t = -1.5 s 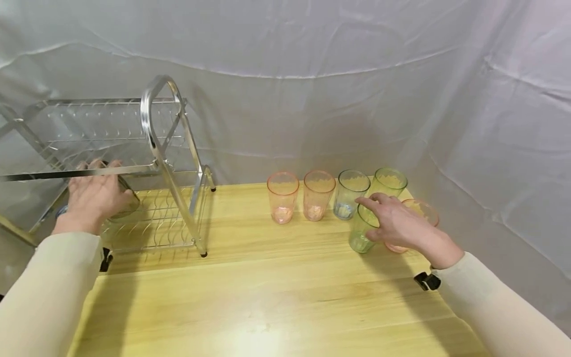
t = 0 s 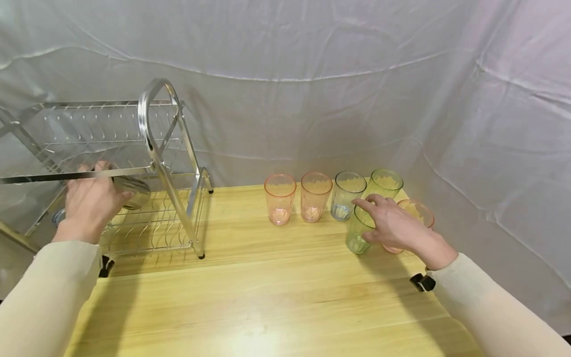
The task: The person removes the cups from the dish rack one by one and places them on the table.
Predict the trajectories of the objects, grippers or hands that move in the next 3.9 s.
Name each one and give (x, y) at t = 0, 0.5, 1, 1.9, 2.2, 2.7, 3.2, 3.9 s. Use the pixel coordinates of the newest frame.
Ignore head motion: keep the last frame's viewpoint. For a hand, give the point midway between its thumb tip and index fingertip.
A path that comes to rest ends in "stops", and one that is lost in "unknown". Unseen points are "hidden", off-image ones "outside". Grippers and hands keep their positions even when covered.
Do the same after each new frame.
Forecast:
smoky gray transparent cup: (121, 189) (127, 204) (123, 221) (181, 251) (214, 244) (254, 244) (272, 248) (279, 250)
left hand: (122, 179) (125, 193) (115, 208) (175, 242) (205, 238) (243, 243) (261, 248) (267, 251)
right hand: (360, 216) (359, 217) (357, 215) (342, 213) (331, 218) (302, 232) (291, 245) (293, 246)

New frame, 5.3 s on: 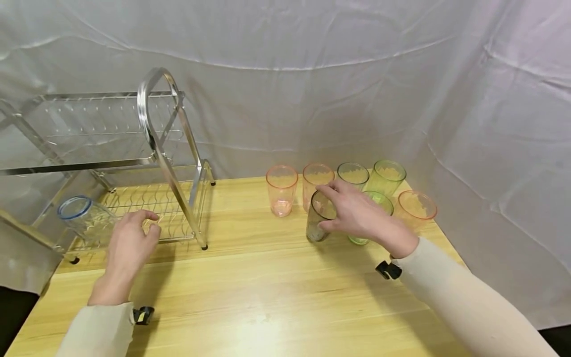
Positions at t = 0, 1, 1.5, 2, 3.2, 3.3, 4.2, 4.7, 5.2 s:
clear blue-tinted cup: (89, 220) (89, 220) (89, 220) (89, 220) (89, 220) (89, 220) (99, 226) (101, 223) (108, 207)
left hand: (157, 222) (166, 226) (166, 226) (166, 226) (164, 223) (159, 218) (101, 196) (97, 204) (104, 198)

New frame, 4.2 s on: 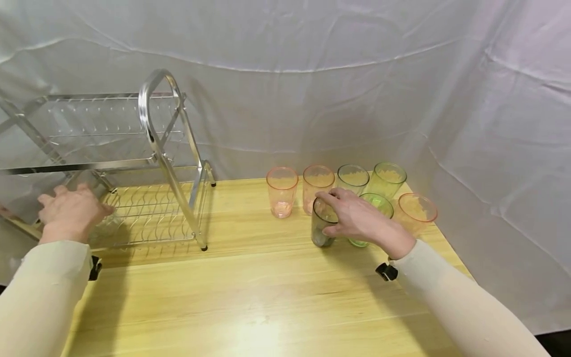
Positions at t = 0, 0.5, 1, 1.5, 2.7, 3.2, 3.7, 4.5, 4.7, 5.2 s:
clear blue-tinted cup: (100, 226) (102, 223) (108, 207) (117, 220) (216, 244) (249, 234) (267, 242) (280, 252) (283, 229) (280, 229)
left hand: (102, 197) (98, 204) (105, 198) (108, 211) (218, 238) (248, 234) (264, 243) (252, 244) (214, 236) (167, 227)
right hand: (322, 212) (322, 212) (322, 212) (322, 212) (317, 205) (307, 209) (286, 238) (280, 242) (282, 225) (281, 224)

